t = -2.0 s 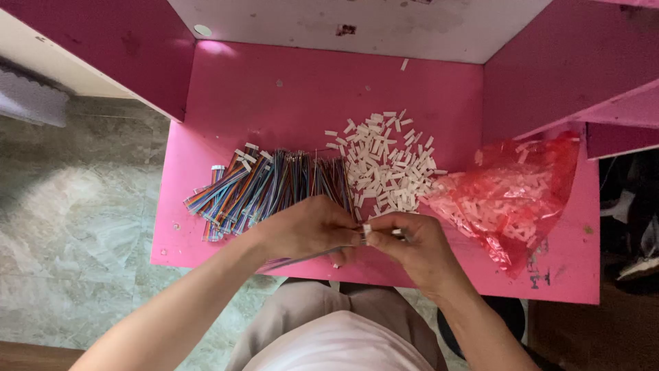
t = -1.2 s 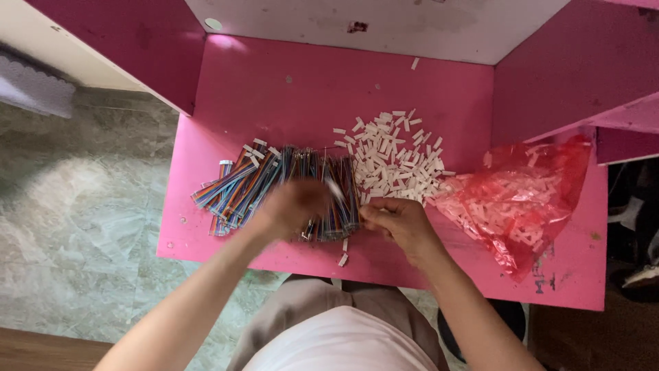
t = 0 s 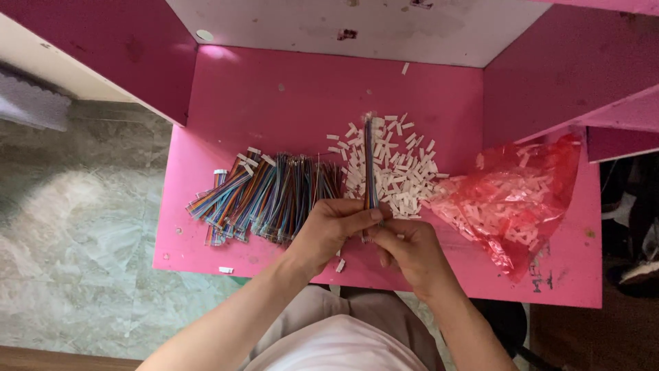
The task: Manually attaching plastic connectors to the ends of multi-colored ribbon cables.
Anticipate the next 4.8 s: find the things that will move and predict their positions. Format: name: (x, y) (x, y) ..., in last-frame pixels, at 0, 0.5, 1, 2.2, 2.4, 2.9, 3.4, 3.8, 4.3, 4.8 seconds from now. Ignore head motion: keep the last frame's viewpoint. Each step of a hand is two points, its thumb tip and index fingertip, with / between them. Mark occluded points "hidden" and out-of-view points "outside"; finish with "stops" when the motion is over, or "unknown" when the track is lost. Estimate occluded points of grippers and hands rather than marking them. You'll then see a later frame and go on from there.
multi-colored ribbon cable: (369, 177) (345, 232) (344, 254) (337, 254) (337, 251) (332, 250) (325, 256) (327, 254) (316, 248) (316, 247)
white plastic connector: hidden hidden hidden hidden hidden (373, 203) (373, 225) (378, 229) stops
left hand: (376, 217)/(376, 224) (365, 194)/(369, 193) (376, 224)/(376, 223) (374, 222)/(373, 221) (370, 220)/(370, 222) (367, 215)/(369, 216) (360, 236)/(366, 235) (365, 237)/(371, 235) (362, 244)/(367, 242) (363, 240)/(366, 240)
right hand: (368, 227)/(372, 249) (396, 216)/(384, 218) (390, 184)/(393, 219) (378, 188)/(383, 215) (387, 190)/(393, 221) (386, 186)/(368, 201) (380, 229)/(373, 214) (387, 224)/(379, 211) (390, 233)/(379, 224) (391, 234)/(380, 223)

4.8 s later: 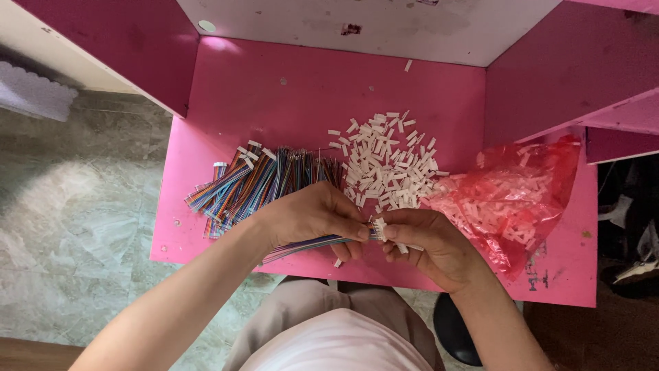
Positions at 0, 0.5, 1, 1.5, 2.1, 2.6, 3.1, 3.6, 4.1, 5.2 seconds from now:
multi-colored ribbon cable: (317, 243) (317, 245) (315, 255) (322, 238) (226, 187) hidden hidden hidden hidden hidden
multi-colored ribbon cable: hidden hidden hidden hidden hidden (350, 197) (382, 177) (365, 203) (363, 248) (326, 255)
left hand: (365, 237)/(367, 238) (367, 243)/(368, 241) (360, 240)/(362, 250) (361, 234)/(356, 251) (254, 157)/(257, 160) (339, 217)/(341, 229) (395, 223)/(391, 232) (360, 167)/(373, 167) (392, 226)/(391, 230) (362, 231)/(366, 232)
right hand: (392, 232)/(381, 221) (389, 234)/(379, 224) (374, 240)/(373, 230) (373, 230)/(373, 222) (357, 218)/(363, 218) (369, 213)/(371, 222) (381, 235)/(373, 240) (368, 258)/(358, 273) (408, 185)/(421, 234) (386, 232)/(378, 198)

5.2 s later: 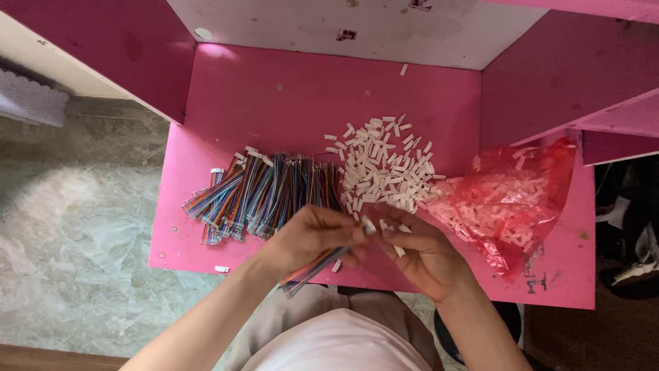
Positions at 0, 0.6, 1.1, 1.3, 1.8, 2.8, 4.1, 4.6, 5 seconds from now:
multi-colored ribbon cable: (324, 261) (327, 263) (317, 262) (319, 261) (320, 260) (318, 260) (319, 260) (328, 247) (329, 249)
white plastic connector: (368, 225) (378, 243) (383, 251) (382, 251) (384, 251) (385, 252) (379, 242) stops
left hand: (361, 236)/(365, 237) (365, 251)/(369, 260) (359, 260)/(365, 266) (360, 259)/(362, 266) (365, 260)/(367, 268) (369, 264)/(369, 265) (369, 254)/(368, 253) (365, 252)/(365, 259) (368, 251)/(366, 260)
right hand: (384, 237)/(376, 203) (390, 245)/(376, 229) (397, 252)/(383, 242) (396, 254)/(380, 243) (399, 253)/(380, 243) (398, 254)/(383, 240) (384, 245)/(380, 236) (389, 245)/(381, 238) (380, 245)/(376, 236)

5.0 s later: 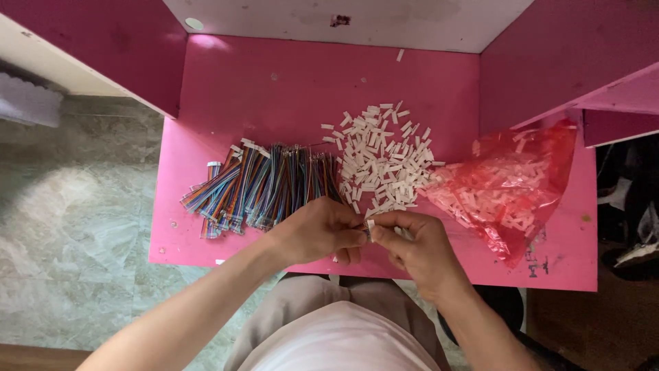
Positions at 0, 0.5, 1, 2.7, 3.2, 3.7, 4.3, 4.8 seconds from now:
multi-colored ribbon cable: hidden hidden hidden (367, 188) (387, 195) (402, 186) (379, 202) (340, 189)
left hand: (363, 239)/(362, 249) (349, 241)/(357, 255) (352, 228)/(346, 247) unknown
right hand: (375, 234)/(372, 224) (366, 241)/(359, 234) (367, 223)/(364, 214) (388, 203)/(395, 213) (408, 210)/(407, 224) (431, 205)/(423, 212) (418, 216)/(399, 238) (386, 230)/(388, 237)

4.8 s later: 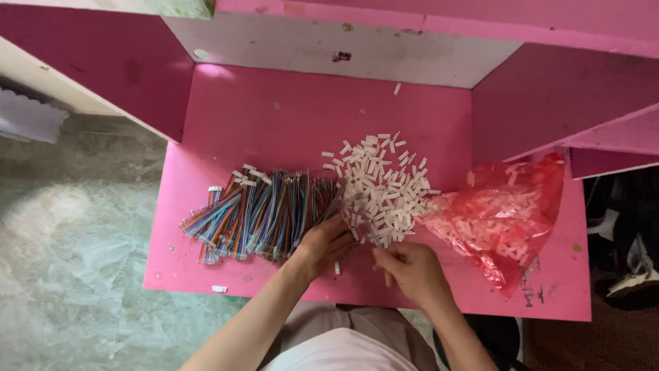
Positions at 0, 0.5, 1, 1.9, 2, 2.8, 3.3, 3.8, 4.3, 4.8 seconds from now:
multi-colored ribbon cable: hidden (345, 213) (389, 212) (326, 246) (324, 255) (303, 295) (298, 300) (303, 293) (283, 288) (280, 291)
left hand: (339, 218)/(345, 217) (337, 216)/(327, 208) (323, 214)/(315, 196) (319, 206)/(332, 204) (330, 224)/(342, 223) (336, 255)/(321, 273) (336, 258)/(327, 275) (337, 247)/(335, 266) (322, 269)/(327, 271) (319, 276)/(328, 284)
right hand: (386, 253)/(388, 260) (361, 241)/(366, 258) (409, 253)/(402, 252) (337, 297)/(335, 304) (346, 291)/(340, 297) (346, 222)/(354, 271) (338, 224)/(359, 269) (341, 229)/(338, 236) (349, 250)/(344, 234) (346, 271)/(331, 248)

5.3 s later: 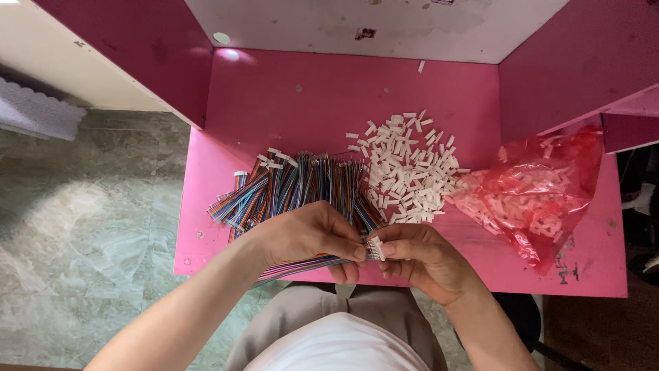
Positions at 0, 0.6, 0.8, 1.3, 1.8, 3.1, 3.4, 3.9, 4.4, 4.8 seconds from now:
multi-colored ribbon cable: (314, 263) (311, 261) (310, 262) (308, 264) (310, 257) (251, 200) (254, 189) stops
multi-colored ribbon cable: hidden hidden hidden hidden hidden hidden (353, 203) (343, 194) (356, 190) (357, 197)
white plastic connector: (378, 248) (374, 246) (375, 249) (363, 247) (365, 236) hidden (255, 153) stops
left hand: (361, 259)/(361, 269) (359, 255)/(360, 261) (360, 256)/(365, 258) (357, 260)/(354, 271) (355, 244)/(358, 252) (270, 176)/(274, 174) (288, 186)/(285, 170) (345, 224)/(358, 214) (375, 239)/(387, 238) (372, 219)/(375, 234)
right hand: (390, 250)/(375, 240) (386, 246)/(376, 237) (385, 248)/(376, 240) (367, 255)/(365, 248) (363, 246)/(361, 240) (367, 233)/(374, 236) (350, 241)/(357, 244) (366, 243)/(357, 246) (382, 249)/(381, 249) (380, 252)/(386, 255)

